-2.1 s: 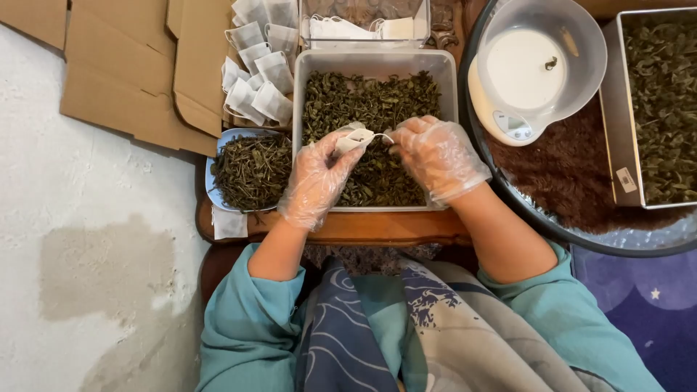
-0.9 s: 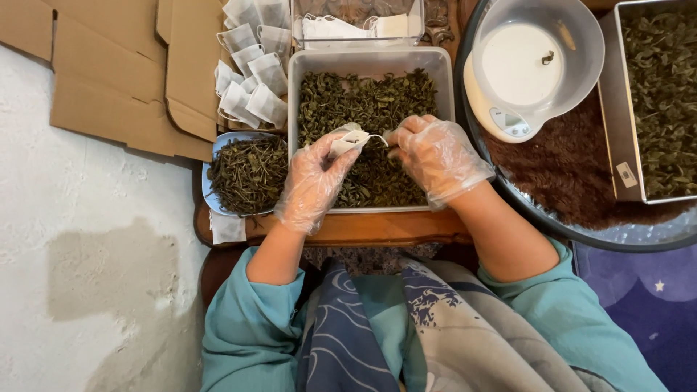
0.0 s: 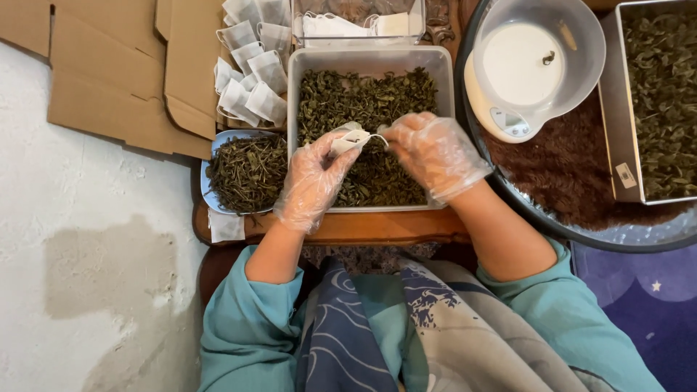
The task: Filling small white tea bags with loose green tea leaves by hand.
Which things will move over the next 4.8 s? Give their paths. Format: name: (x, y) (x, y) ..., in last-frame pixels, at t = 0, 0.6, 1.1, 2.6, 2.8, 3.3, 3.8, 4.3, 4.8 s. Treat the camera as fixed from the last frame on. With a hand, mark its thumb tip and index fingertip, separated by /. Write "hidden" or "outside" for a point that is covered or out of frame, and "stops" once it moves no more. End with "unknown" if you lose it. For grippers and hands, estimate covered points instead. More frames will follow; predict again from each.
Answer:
small white drawstring tea bag: (351, 142) (351, 143) (353, 142) (360, 152) stops
left hand: (364, 142)/(358, 125) (364, 142)/(359, 126) (365, 140)/(360, 126) (373, 155)/(375, 139) (376, 156)/(378, 140) stops
right hand: (386, 146)/(383, 134) (382, 156)/(387, 147) (384, 150)/(387, 142) (381, 154)/(373, 145) (377, 155)/(372, 146) (379, 155)/(376, 151) (370, 163)/(369, 145) (372, 158)/(373, 151) (374, 158)/(373, 152)

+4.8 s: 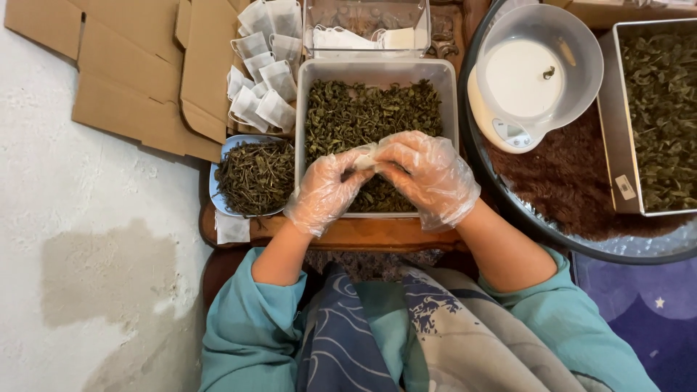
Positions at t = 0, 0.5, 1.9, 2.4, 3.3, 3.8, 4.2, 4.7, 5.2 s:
left hand: (382, 166)/(384, 148) (378, 165)/(383, 148) (385, 165)/(386, 149) (378, 171)/(377, 144) (368, 155)/(367, 151) (369, 155)/(368, 152) (374, 154)/(375, 150) (382, 173)/(384, 155) (380, 170)/(383, 153)

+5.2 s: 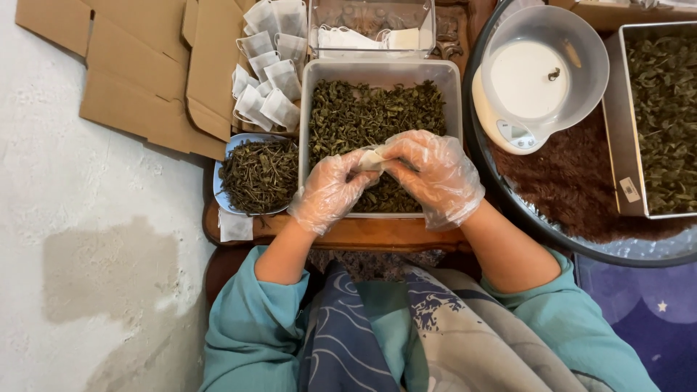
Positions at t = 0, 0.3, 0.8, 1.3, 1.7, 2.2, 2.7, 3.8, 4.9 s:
small white drawstring tea bag: (370, 159) (371, 159) (361, 149) (360, 149) (360, 149) (361, 149) (361, 149) (373, 158) (373, 160)
left hand: (383, 170)/(387, 153) (382, 168)/(385, 150) (373, 154)/(372, 136) (373, 152)/(371, 134) (371, 154)/(370, 137) (372, 152)/(372, 136) (371, 152)/(370, 136) (382, 163)/(382, 147) (384, 162)/(385, 147)
right hand: (385, 162)/(383, 158) (385, 160)/(383, 149) (406, 150)/(404, 143) (399, 175)/(404, 159) (393, 152)/(387, 140) (395, 163)/(391, 155) (393, 161)/(395, 156) (399, 149)/(387, 137) (390, 157)/(388, 131)

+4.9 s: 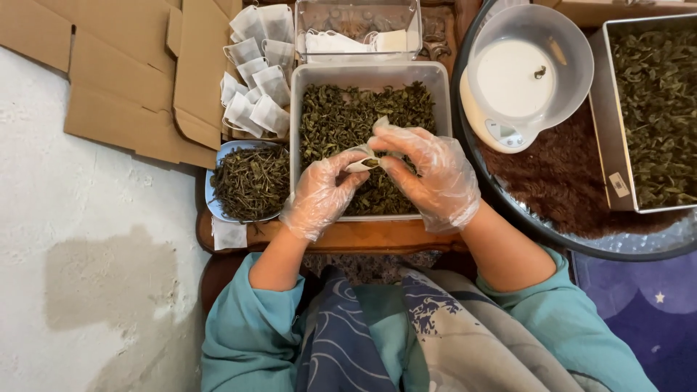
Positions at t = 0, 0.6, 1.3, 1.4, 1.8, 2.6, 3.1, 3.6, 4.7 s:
left hand: (374, 166)/(375, 151) (374, 163)/(374, 151) (374, 168)/(375, 152) (376, 168)/(379, 152) (368, 160)/(367, 137) (369, 161)/(363, 159) (369, 155)/(365, 156) (379, 178)/(364, 136) (367, 160)/(362, 145)
right hand: (379, 161)/(375, 136) (376, 166)/(380, 157) (368, 172)/(367, 160) (368, 174)/(366, 166) (375, 163)/(373, 159) (363, 173)/(364, 162) (364, 176)/(367, 171) (375, 164)/(374, 164) (397, 162)/(399, 158)

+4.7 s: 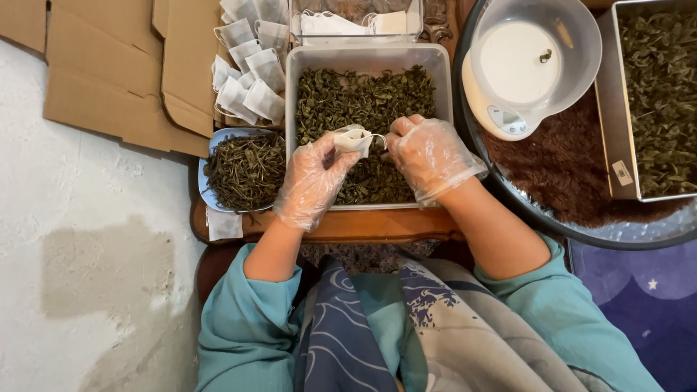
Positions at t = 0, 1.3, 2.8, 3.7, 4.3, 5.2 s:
right hand: (396, 150)/(398, 145) (386, 138)/(385, 136) (373, 158)/(371, 145) (382, 155)/(379, 153) (386, 143)/(386, 133) (397, 137)/(398, 136)

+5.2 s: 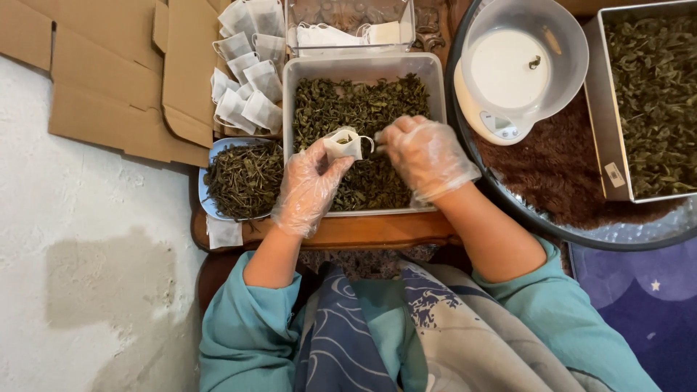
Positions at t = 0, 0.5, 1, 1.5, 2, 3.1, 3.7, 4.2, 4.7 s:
small white drawstring tea bag: (343, 145) (344, 144) (343, 144) (343, 145) (345, 147) (346, 145) (348, 147) (353, 150) (356, 152)
left hand: (352, 153)/(345, 136) (354, 153)/(348, 135) (352, 153)/(345, 137) (352, 152)/(346, 137) (354, 151)/(347, 135) (356, 150)/(352, 140) (356, 154)/(352, 143) (364, 158)/(364, 144) (364, 163)/(365, 149)
right hand: (392, 144)/(394, 143) (395, 180)/(401, 149) (380, 146)/(377, 131) (374, 164)/(372, 156) (382, 166)/(379, 165) (384, 151)/(388, 145) (388, 146)/(391, 155) (386, 146)/(383, 148) (378, 155)/(381, 151)

